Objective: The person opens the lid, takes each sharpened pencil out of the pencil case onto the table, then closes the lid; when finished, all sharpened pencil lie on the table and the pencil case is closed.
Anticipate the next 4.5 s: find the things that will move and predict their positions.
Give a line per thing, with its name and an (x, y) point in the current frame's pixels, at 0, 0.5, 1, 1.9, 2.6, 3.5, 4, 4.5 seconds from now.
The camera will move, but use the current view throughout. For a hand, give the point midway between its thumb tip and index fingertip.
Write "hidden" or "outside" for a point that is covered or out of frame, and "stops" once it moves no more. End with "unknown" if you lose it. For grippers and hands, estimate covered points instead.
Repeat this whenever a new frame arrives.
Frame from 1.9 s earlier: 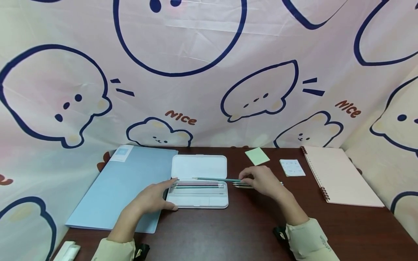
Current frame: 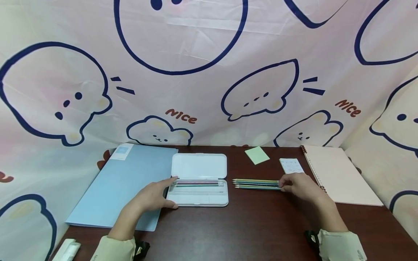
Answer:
teal pencil: (197, 185) (197, 185) (197, 185) (197, 185) (197, 185) (225, 181) (255, 179) (258, 184)
right hand: (277, 188) (277, 188) (275, 186) (210, 184) (211, 191) (238, 182) (266, 183) (275, 186)

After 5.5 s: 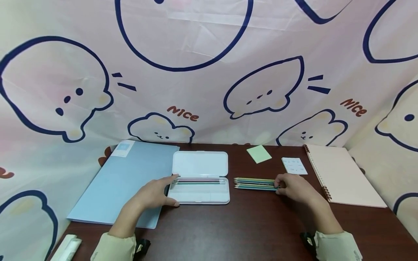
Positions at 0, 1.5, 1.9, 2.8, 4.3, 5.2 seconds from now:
pink pencil: (199, 181) (199, 181) (200, 190) (232, 181) (260, 191) hidden
right hand: (272, 190) (211, 184) (212, 191) (239, 182) (273, 192) (225, 181)

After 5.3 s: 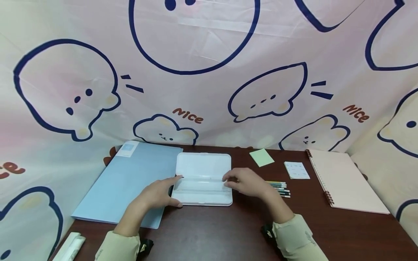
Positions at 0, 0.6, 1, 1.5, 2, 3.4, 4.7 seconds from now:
white pencil case: (203, 179) (203, 179) (203, 179) (203, 179) (203, 179) (203, 179) (203, 188)
pale green pencil: (202, 191) (202, 191) (205, 189) (228, 172) (264, 185) (275, 194) (275, 194)
right hand: (220, 183) (207, 192) (211, 193) (237, 178) (274, 187) (262, 184) (216, 171)

